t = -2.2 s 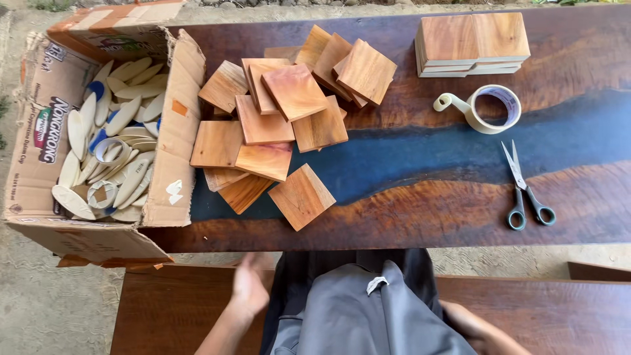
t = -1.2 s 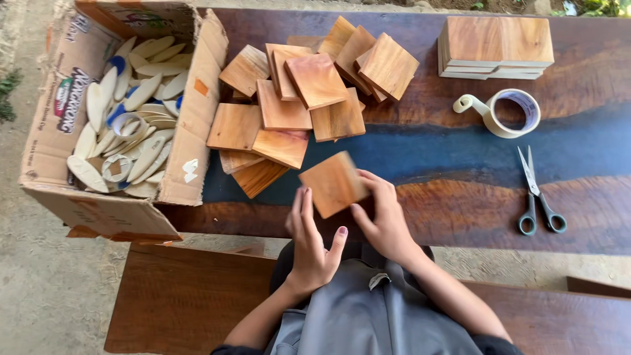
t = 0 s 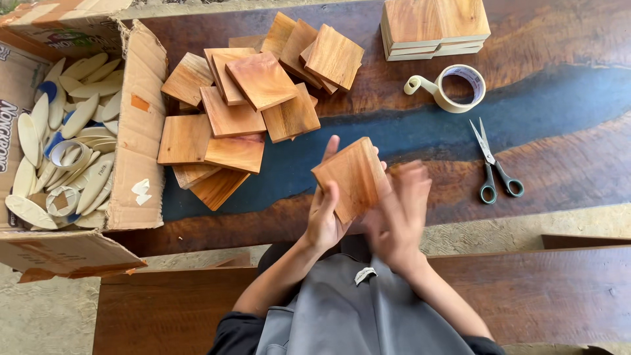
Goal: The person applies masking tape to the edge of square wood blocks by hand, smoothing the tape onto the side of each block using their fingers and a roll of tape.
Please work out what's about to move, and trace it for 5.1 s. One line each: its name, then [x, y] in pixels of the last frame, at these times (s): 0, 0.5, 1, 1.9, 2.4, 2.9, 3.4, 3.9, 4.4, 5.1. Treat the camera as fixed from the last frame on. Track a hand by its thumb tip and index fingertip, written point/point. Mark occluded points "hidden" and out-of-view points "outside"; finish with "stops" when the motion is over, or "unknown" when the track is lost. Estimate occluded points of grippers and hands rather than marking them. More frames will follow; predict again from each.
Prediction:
square wood block: [350, 179] [370, 176] [374, 184] [351, 151] [365, 141] [369, 143] [370, 146] [371, 148] [375, 144] [375, 144]
left hand: [329, 182]/[333, 137] [390, 212]/[385, 164] [411, 202]/[389, 135] [341, 161]/[318, 135] [332, 158]/[337, 133] [353, 173]/[345, 141] [350, 172]/[347, 149] [342, 163]/[341, 144] [368, 215]/[381, 210] [304, 269]/[322, 261]
right hand: [365, 207]/[379, 173] [423, 166]/[388, 134] [410, 171]/[384, 133] [396, 149]/[395, 124] [384, 149]/[388, 143] [394, 149]/[393, 153] [395, 160]/[394, 146] [391, 151]/[399, 125] [434, 179]/[440, 150] [448, 112]/[461, 96]

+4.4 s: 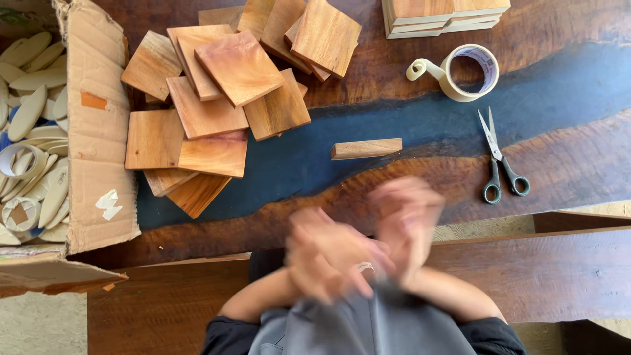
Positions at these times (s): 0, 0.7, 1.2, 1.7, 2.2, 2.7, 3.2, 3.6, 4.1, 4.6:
roll of masking tape: [468, 72] [468, 72] [506, 118] [462, 136] [491, 138] [512, 126] [524, 96] [491, 118] [470, 153] [450, 163]
left hand: [361, 236]/[375, 230] [285, 338]/[308, 309] [380, 206]/[393, 201] [414, 131]/[410, 84] [386, 143]/[400, 103] [382, 168]/[399, 134] [357, 150]/[357, 137] [357, 122]/[369, 125] [388, 179]/[390, 184] [373, 172]/[370, 180]
right hand: [438, 208]/[445, 169] [454, 108]/[470, 90] [491, 138]/[500, 140] [437, 176]/[451, 167] [446, 171]/[467, 169] [466, 151]/[476, 156] [487, 116]/[497, 125] [480, 138]/[487, 137] [454, 168]/[463, 163] [425, 170]/[422, 175]

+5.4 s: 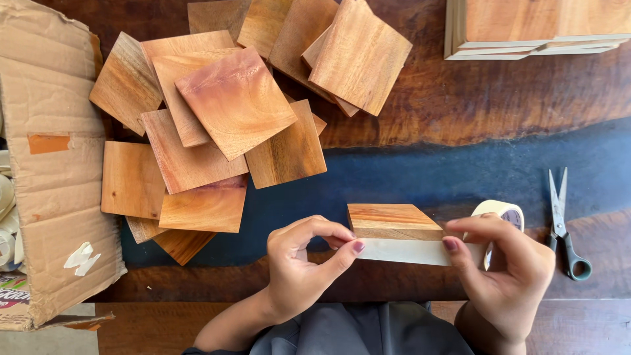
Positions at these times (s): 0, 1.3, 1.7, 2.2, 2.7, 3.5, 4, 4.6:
left hand: [361, 241]/[351, 244] [366, 237]/[320, 231] [365, 237]/[328, 230] [365, 233]/[327, 230] [365, 231]/[327, 230] [363, 229]/[326, 228] [363, 224]/[333, 224] [364, 224]/[338, 226]
right hand: [450, 233]/[455, 229] [446, 249]/[472, 244] [447, 246]/[472, 242] [443, 240]/[463, 243] [441, 238]/[463, 239] [443, 240]/[465, 242] [451, 235]/[465, 235] [449, 240]/[455, 242]

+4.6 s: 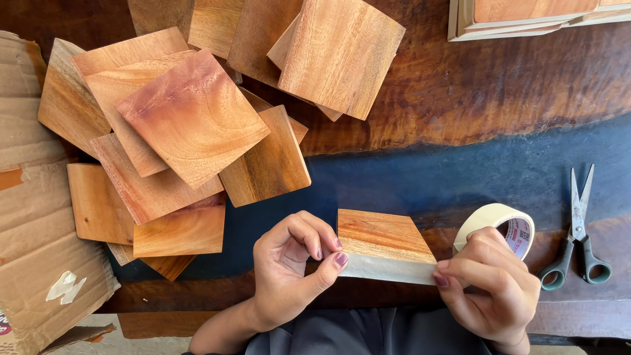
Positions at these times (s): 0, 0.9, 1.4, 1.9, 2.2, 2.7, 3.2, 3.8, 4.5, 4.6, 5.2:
left hand: [346, 254]/[316, 260] [364, 268]/[363, 264] [375, 266]/[377, 264] [392, 274]/[404, 259] [381, 280]/[391, 273] [357, 278]/[358, 276] [351, 272]/[353, 273] [347, 268]/[343, 277] [343, 267]/[342, 274] stops
right hand: [441, 267]/[448, 269] [423, 270]/[420, 275] [425, 274]/[421, 276] [419, 272]/[421, 275] [410, 276]/[423, 274] [391, 267]/[394, 275] [418, 283]/[420, 280] [416, 295]/[428, 309] [414, 290]/[422, 294] [415, 290]/[423, 293] [418, 273]/[429, 287]

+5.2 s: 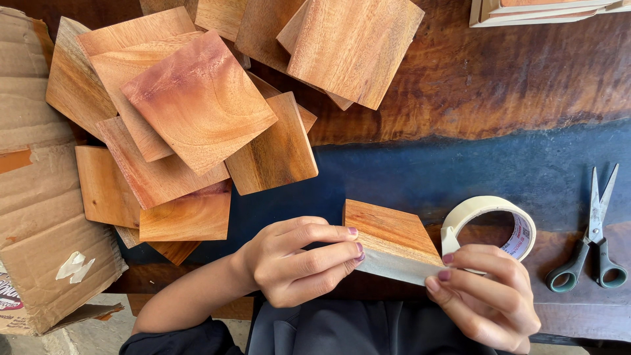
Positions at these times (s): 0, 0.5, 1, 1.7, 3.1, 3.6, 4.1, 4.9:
square wood block: [390, 239] [392, 238] [390, 235] [391, 236] [388, 236] [384, 238] [382, 239] [395, 256]
left hand: [352, 254]/[349, 263] [363, 256]/[371, 252] [381, 248]/[393, 259] [380, 258]/[394, 270] [356, 254]/[357, 253] [338, 246]/[331, 246] [369, 262]/[330, 254] [351, 252]/[329, 239]
right hand: [427, 268]/[437, 283] [430, 271]/[433, 284] [430, 278]/[428, 278] [431, 283]/[437, 289] [447, 270]/[433, 284] [444, 270]/[430, 282] [436, 273]/[428, 285] [367, 305]/[369, 260]

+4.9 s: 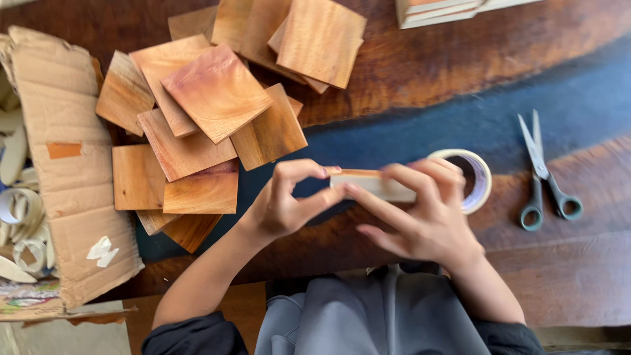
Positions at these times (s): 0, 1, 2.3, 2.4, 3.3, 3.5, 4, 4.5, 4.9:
square wood block: [373, 183] [370, 197] [356, 189] [355, 191] [357, 203] [350, 193] [353, 194] [335, 231] [325, 245]
roll of masking tape: [457, 181] [457, 181] [457, 181] [457, 181] [444, 163] [446, 164] [464, 183] [445, 209] [460, 206]
left hand: [340, 197]/[319, 176] [334, 187]/[341, 195] [326, 203]/[319, 203] [328, 204]/[325, 190] [370, 229]/[376, 178] [381, 221]/[355, 154] [380, 213]/[361, 160] [361, 257]/[343, 191] [350, 257]/[345, 219]
right hand: [358, 228]/[352, 186] [360, 235]/[358, 196] [390, 184]/[384, 151] [392, 180]/[382, 157] [459, 145]/[452, 132] [462, 144]/[457, 133] [500, 177]/[490, 158] [457, 201]/[460, 179] [474, 186]/[479, 217]

